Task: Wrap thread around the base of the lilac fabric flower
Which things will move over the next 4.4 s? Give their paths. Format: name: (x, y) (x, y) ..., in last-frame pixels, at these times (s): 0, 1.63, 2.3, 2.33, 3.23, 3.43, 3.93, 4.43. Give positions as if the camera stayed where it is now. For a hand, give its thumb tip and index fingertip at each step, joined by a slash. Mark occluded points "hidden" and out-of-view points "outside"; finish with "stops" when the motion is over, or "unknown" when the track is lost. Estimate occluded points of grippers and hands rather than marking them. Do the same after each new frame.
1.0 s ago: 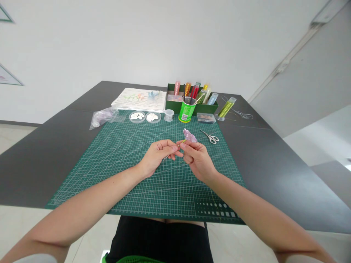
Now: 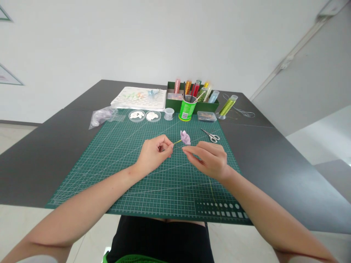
lilac fabric flower with green stem: (184, 138) (190, 142) (178, 129) (178, 129) (190, 155) (195, 162) (203, 171) (196, 151)
thin green thread: (210, 183) hidden (173, 155) (173, 155) (211, 182) (187, 152) (187, 149) (210, 180)
left hand: (172, 147)/(170, 151) (174, 147)/(173, 151) (166, 137)/(165, 141) (166, 137)/(165, 141) (176, 155)/(175, 159) (177, 162)/(177, 166) (185, 167)/(185, 170) (180, 153)/(180, 155)

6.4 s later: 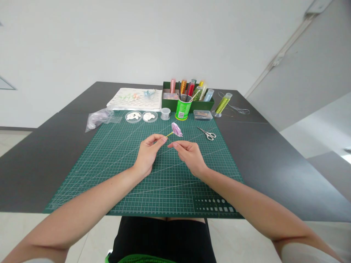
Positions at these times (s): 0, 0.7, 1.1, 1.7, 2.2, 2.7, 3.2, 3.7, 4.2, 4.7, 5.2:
lilac fabric flower with green stem: (176, 130) (155, 114) (146, 108) (176, 130) (184, 138) (174, 129) (176, 130) (178, 132) (178, 135) (175, 135) (181, 145)
thin green thread: (169, 144) (172, 137) (213, 156) (177, 142) (173, 151) (175, 140) (168, 140) (171, 144) (170, 148) (166, 156) (177, 138)
left hand: (167, 138)/(166, 142) (151, 124)/(149, 129) (144, 118)/(141, 123) (165, 135)/(164, 140) (172, 142)/(169, 147) (165, 136)/(164, 139) (166, 136)/(165, 140) (165, 137)/(167, 140) (164, 138)/(166, 141) (162, 137)/(163, 140) (167, 144)/(169, 145)
right hand: (171, 143)/(168, 150) (181, 140)/(180, 148) (204, 134)/(206, 139) (184, 136)/(178, 134) (163, 161)/(166, 127) (193, 128)/(182, 125) (173, 145)/(164, 141) (176, 151)/(171, 152) (176, 157)/(168, 159) (170, 168)/(168, 169) (184, 142)/(178, 138)

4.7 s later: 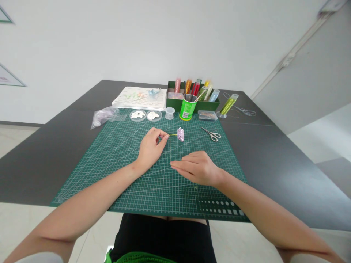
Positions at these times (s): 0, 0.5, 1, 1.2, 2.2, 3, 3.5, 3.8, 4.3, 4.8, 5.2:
lilac fabric flower with green stem: (180, 134) (185, 145) (192, 157) (194, 161) (198, 161) (188, 137) (182, 129) (182, 132) (186, 142) (197, 154) (203, 154)
thin green thread: (170, 155) (182, 137) (190, 131) (189, 133) (189, 133) (177, 142) (170, 147) (169, 151) (175, 149) (184, 143) (189, 142)
left hand: (166, 136)/(168, 140) (171, 143)/(173, 145) (178, 153)/(180, 154) (180, 156)/(182, 157) (184, 157)/(185, 159) (174, 140)/(174, 144) (167, 134)/(169, 135) (167, 135)/(170, 135) (173, 144)/(173, 145) (181, 155)/(182, 155) (186, 155)/(187, 157)
right hand: (174, 168)/(172, 168) (189, 142)/(183, 138) (194, 133)/(189, 128) stops

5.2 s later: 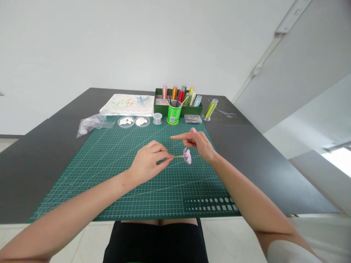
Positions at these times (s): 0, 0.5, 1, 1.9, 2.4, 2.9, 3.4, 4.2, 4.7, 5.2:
lilac fabric flower with green stem: (186, 156) (191, 158) (189, 158) (182, 148) (177, 138) (173, 139) (156, 123) (156, 125) (167, 141) (182, 161)
thin green thread: (172, 145) (175, 143) (174, 142) (165, 147) (160, 149) (165, 142) (161, 139) (157, 154) (168, 148) (179, 137)
left hand: (171, 158)/(172, 159) (172, 157)/(176, 157) (169, 156)/(172, 158) (161, 148)/(163, 152) (157, 142)/(159, 145) (159, 140)/(159, 145) (145, 130)/(143, 135) (142, 130)/(144, 134) (155, 143)/(155, 146) (168, 159)/(169, 161)
right hand: (191, 127)/(170, 138) (198, 122)/(171, 136) (199, 123)/(170, 136) (177, 143)/(165, 152) (168, 160)/(156, 156) (172, 145)/(172, 146) (170, 142)/(169, 144) (164, 167)/(163, 168) (175, 151)/(172, 154) (185, 131)/(180, 132)

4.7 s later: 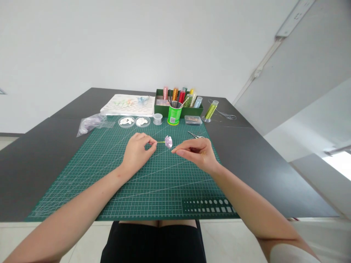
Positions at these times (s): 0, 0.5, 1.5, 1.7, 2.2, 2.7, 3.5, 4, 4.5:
lilac fabric flower with green stem: (167, 142) (181, 162) (183, 153) (177, 145) (167, 135) (168, 137) (169, 140) (169, 140) (174, 145)
thin green thread: (168, 149) (178, 137) (169, 146) (164, 148) (154, 155) (153, 156) (177, 137) (181, 140) (174, 191)
left hand: (154, 143)/(155, 146) (167, 159)/(169, 162) (164, 155)/(164, 159) (158, 149)/(158, 154) (151, 140)/(152, 145) (155, 140)/(155, 144) (153, 141)/(155, 144) (153, 141)/(155, 145) (160, 146)/(161, 151)
right hand: (175, 152)/(171, 154) (185, 132)/(180, 133) (172, 142)/(168, 143) (167, 148)/(165, 151) (157, 166)/(152, 164) (156, 167)/(150, 167) (189, 145)/(173, 139) (197, 140)/(182, 139) (161, 151)/(157, 139)

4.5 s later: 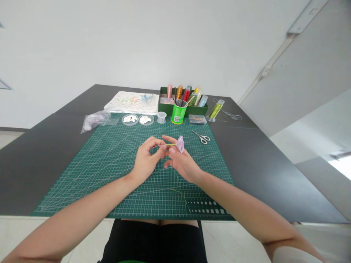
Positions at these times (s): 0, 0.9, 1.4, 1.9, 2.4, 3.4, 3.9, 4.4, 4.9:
lilac fabric flower with green stem: (179, 145) (180, 137) (176, 139) (177, 137) (176, 129) (178, 134) (172, 131) (185, 151) (183, 146)
thin green thread: (179, 191) (182, 182) (184, 179) (185, 182) (186, 179) (187, 194) (162, 145) (170, 148) (186, 192)
left hand: (165, 145)/(166, 150) (172, 149)/(171, 153) (172, 151)/(172, 152) (172, 152)/(171, 155) (171, 144)/(171, 145) (165, 145)/(168, 148) (159, 142)/(157, 149) (171, 152)/(166, 158) (169, 150)/(163, 156)
right hand: (167, 150)/(161, 138) (172, 143)/(174, 147) (172, 148)/(173, 150) (172, 145)/(172, 146) (170, 138)/(170, 139) (168, 141)/(169, 144) (164, 148)/(160, 149) (169, 144)/(168, 146) (162, 150)/(165, 153)

